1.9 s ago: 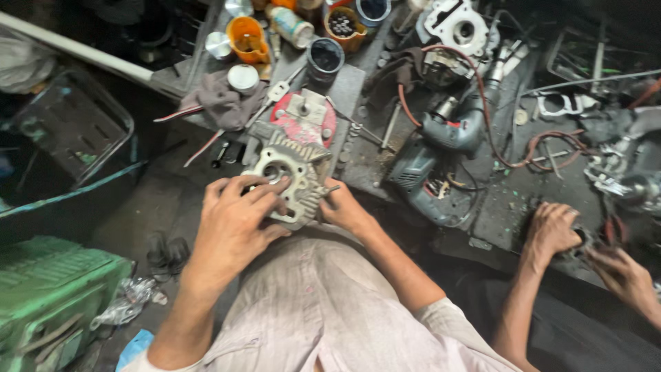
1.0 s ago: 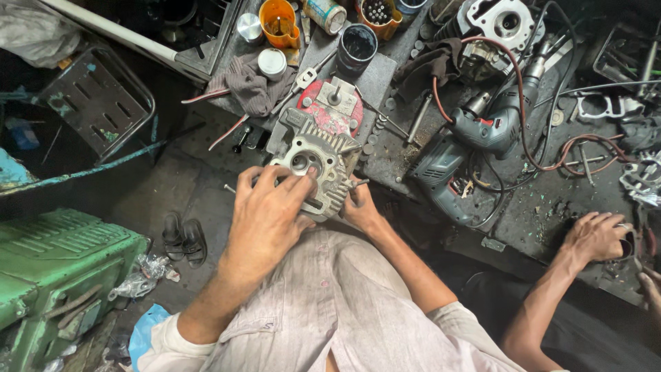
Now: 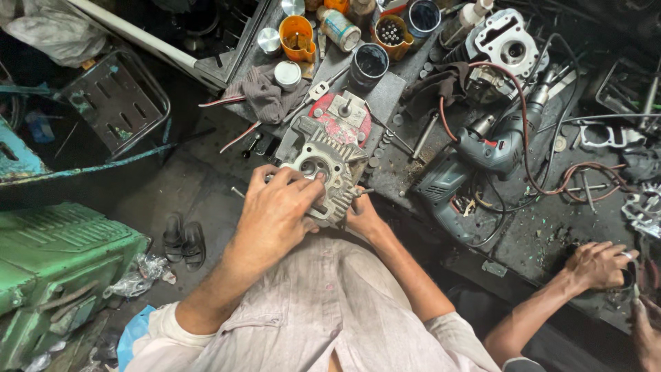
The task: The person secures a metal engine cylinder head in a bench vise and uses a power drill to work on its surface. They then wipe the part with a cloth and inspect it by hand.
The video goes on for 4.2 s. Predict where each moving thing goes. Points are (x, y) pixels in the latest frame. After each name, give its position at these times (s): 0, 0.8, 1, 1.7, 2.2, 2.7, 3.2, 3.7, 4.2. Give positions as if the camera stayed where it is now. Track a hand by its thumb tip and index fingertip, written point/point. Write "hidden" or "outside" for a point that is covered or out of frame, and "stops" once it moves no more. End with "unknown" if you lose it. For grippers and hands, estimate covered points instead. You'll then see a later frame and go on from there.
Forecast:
left hand: (317, 228)/(322, 180) (257, 97)/(261, 92) (289, 95)/(276, 68) (312, 89)/(294, 56) (295, 72)/(288, 55) (326, 223)/(311, 142) (371, 251)/(329, 174) (318, 204)/(303, 175) (259, 171)/(239, 152)
right hand: (333, 203)/(327, 191) (350, 194)/(342, 180) (347, 194)/(345, 177) (343, 194)/(340, 178) (345, 192)/(342, 179) (343, 194)/(345, 180) (338, 195)/(339, 182) (347, 195)/(345, 182) (405, 172)/(415, 163)

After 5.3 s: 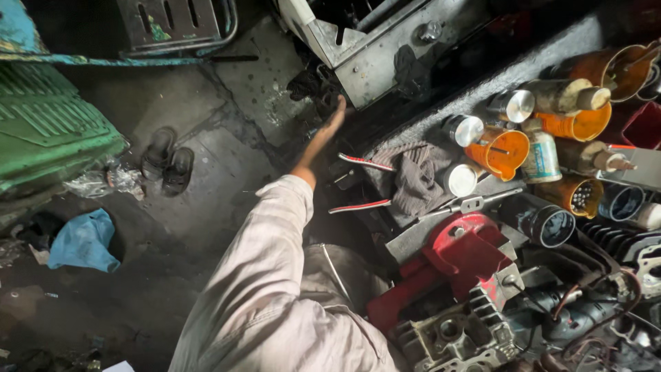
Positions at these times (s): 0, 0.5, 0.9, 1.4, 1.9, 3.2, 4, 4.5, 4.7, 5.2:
left hand: (353, 95)/(363, 108) (343, 82)/(339, 73) (351, 49)/(339, 11) (334, 52)/(329, 26) (443, 335)/(464, 317) outside/(477, 362) (397, 354)/(409, 332) (387, 363)/(408, 318) (389, 368)/(406, 319) (384, 362)/(369, 341)

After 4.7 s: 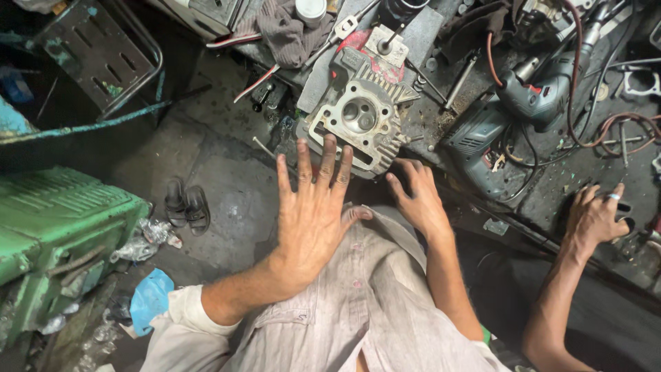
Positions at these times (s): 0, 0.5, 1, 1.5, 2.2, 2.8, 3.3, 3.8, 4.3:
dark grey power drill with black cord: (473, 134) (473, 134) (473, 134) (485, 151) (437, 179) (403, 167) (395, 168) stops
left hand: (371, 214)/(346, 148) (341, 193)/(320, 182) (365, 238)/(348, 208) (398, 232)/(399, 204) (444, 177)/(448, 156) (417, 146)/(408, 137) (394, 142)/(388, 141) (398, 138)/(390, 136) (391, 131)/(373, 123)
right hand: (388, 178)/(396, 160) (412, 166)/(413, 147) (436, 171)/(488, 138) (457, 194)/(495, 153) (433, 201)/(422, 194) (410, 189)/(402, 167) (410, 187)/(408, 177) (412, 186)/(409, 176) (401, 187)/(409, 171)

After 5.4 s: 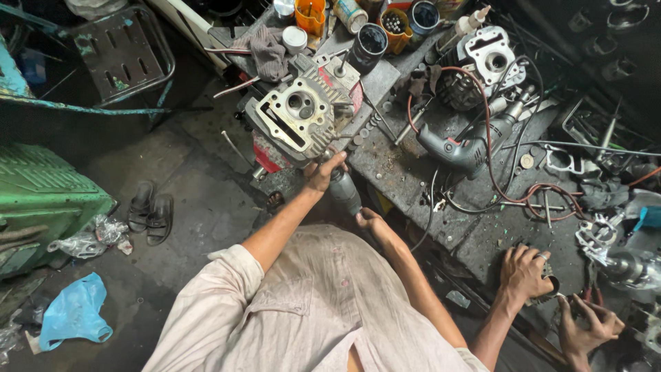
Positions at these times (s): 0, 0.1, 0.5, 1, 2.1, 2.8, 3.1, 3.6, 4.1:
left hand: (344, 152)/(339, 152) (344, 152)/(338, 149) (346, 150)/(344, 152) (340, 144)/(339, 146) (330, 133)/(321, 145) (334, 138)/(336, 140) (331, 148)/(343, 138) (338, 147)/(341, 139) (338, 148)/(340, 135)

